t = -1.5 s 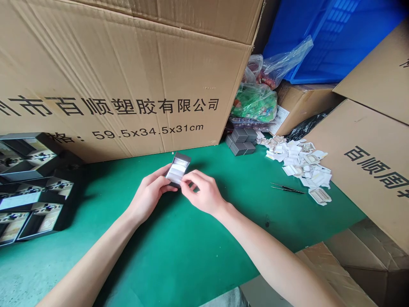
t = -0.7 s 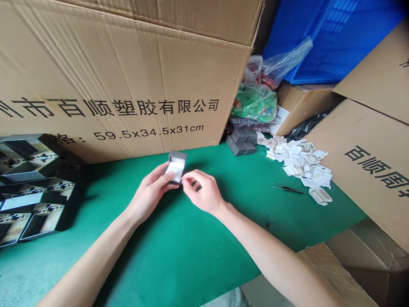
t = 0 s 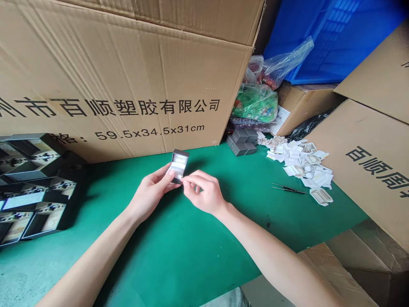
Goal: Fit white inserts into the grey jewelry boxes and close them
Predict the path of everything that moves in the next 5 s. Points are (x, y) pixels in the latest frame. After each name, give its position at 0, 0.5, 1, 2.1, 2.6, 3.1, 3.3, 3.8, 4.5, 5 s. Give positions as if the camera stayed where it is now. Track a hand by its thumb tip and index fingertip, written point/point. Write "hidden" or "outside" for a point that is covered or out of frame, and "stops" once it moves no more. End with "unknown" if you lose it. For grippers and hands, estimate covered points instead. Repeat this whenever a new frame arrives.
left hand: (175, 172)/(179, 163) (178, 173)/(179, 163) (183, 177)/(179, 164) (175, 173)/(173, 165) (179, 176)/(181, 164) (181, 177)/(180, 165) (180, 175)/(180, 165) stops
right hand: (186, 184)/(180, 184) (187, 181)/(183, 183) (188, 181)/(183, 181) (184, 178)/(185, 176) (183, 175)/(185, 167) (185, 175)/(186, 167) (182, 180)/(184, 164) (182, 178)/(185, 164) (189, 176)/(185, 176) (188, 177)/(182, 172)

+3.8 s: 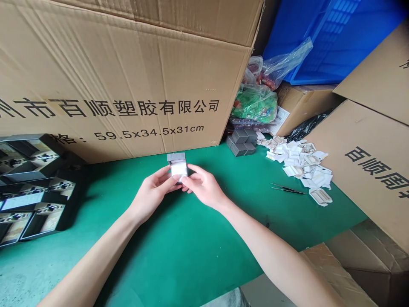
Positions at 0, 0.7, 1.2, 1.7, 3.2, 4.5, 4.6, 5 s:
left hand: (179, 176)/(182, 168) (180, 177)/(177, 165) (178, 175)/(177, 163) (179, 176)/(176, 162) (182, 182)/(182, 168) stops
right hand: (182, 179)/(184, 164) (188, 176)/(184, 177) (187, 177)/(181, 173) (187, 178)/(180, 174) (182, 177)/(182, 173) (183, 185)/(175, 178) (183, 185)/(174, 179) (183, 184)/(178, 182)

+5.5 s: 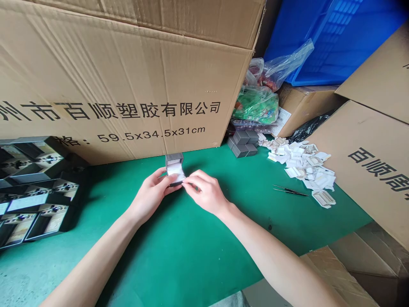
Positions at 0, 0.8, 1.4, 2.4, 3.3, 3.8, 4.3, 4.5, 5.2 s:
grey jewelry box: (175, 169) (176, 171) (178, 172) (181, 174) (187, 182) (189, 178) (186, 178) (185, 179) (181, 175)
white insert: (176, 172) (176, 174) (178, 175) (181, 178) (185, 184) (189, 182) (187, 181) (186, 181) hidden
left hand: (177, 174)/(179, 171) (180, 175)/(182, 170) (179, 175)/(183, 173) (184, 181)/(186, 171) (186, 188)/(190, 180) (189, 195)/(190, 180) (188, 191)/(186, 181) (188, 189)/(186, 180) (180, 177)/(177, 177)
right hand: (186, 183)/(181, 184) (185, 187)/(182, 185) (184, 185)/(177, 182) (185, 177)/(184, 174) (198, 163)/(188, 176) (201, 162)/(192, 172) (198, 167)/(190, 170) (195, 170)/(188, 170) (183, 183)/(186, 169)

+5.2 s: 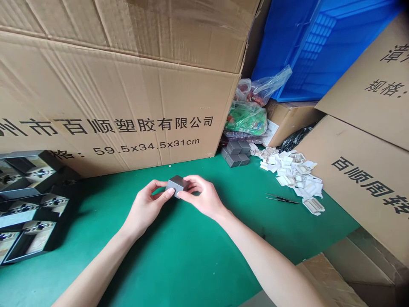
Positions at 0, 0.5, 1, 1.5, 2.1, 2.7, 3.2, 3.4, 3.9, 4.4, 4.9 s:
grey jewelry box: (176, 186) (242, 156) (239, 157) stops
grey jewelry box: hidden hidden outside outside outside (188, 179) (167, 193) (166, 192) (169, 194) stops
left hand: (176, 189)/(172, 188) (174, 190)/(177, 190) (176, 194)/(179, 196) (174, 201)/(177, 200) (174, 203)/(178, 202) (165, 189)/(171, 183) (172, 187)/(173, 181) (172, 185)/(173, 181) (173, 187)/(175, 182) (173, 188)/(176, 184) (174, 189)/(177, 185)
right hand: (178, 195)/(181, 180) (239, 159)/(246, 160) (242, 164)/(242, 163) (76, 268)/(67, 272) outside (182, 195)/(178, 194) (184, 194)/(178, 188) (229, 165)/(224, 161) (250, 168)/(251, 166) stops

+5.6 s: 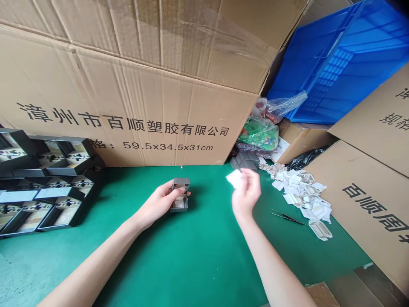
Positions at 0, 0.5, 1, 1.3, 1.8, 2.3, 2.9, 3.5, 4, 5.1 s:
white insert: (235, 179) (192, 194) (195, 192) (195, 190) (196, 188) (186, 193) (185, 192) (183, 192) (183, 190) (182, 194)
left hand: (186, 185)/(189, 185) (184, 182)/(189, 183) (185, 184)/(188, 179) (187, 191)/(187, 179) (186, 191)/(187, 177) (189, 196)/(189, 179) (186, 188)/(190, 179) (187, 188)/(190, 183) (187, 188)/(189, 183) (184, 188)/(187, 190)
right hand: (245, 176)/(240, 171) (199, 185)/(197, 185) (198, 192)/(199, 177) (196, 191)/(198, 177) (199, 188)/(201, 174) (188, 193)/(192, 180) (184, 196)/(191, 179) (193, 197)/(185, 195) (190, 197)/(185, 197) (190, 200)/(183, 201)

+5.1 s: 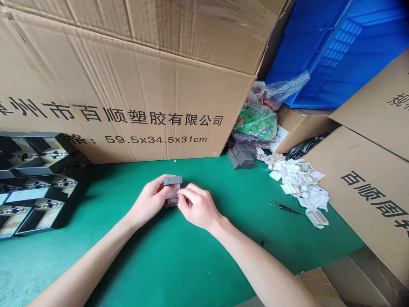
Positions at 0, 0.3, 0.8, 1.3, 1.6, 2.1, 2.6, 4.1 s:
right hand: (181, 196)/(175, 197) (173, 207)/(170, 204) (175, 201)/(176, 207) (171, 203)/(171, 200) (171, 204)/(171, 200) (171, 204)/(173, 200) (171, 204)/(173, 204) (168, 207)/(173, 207)

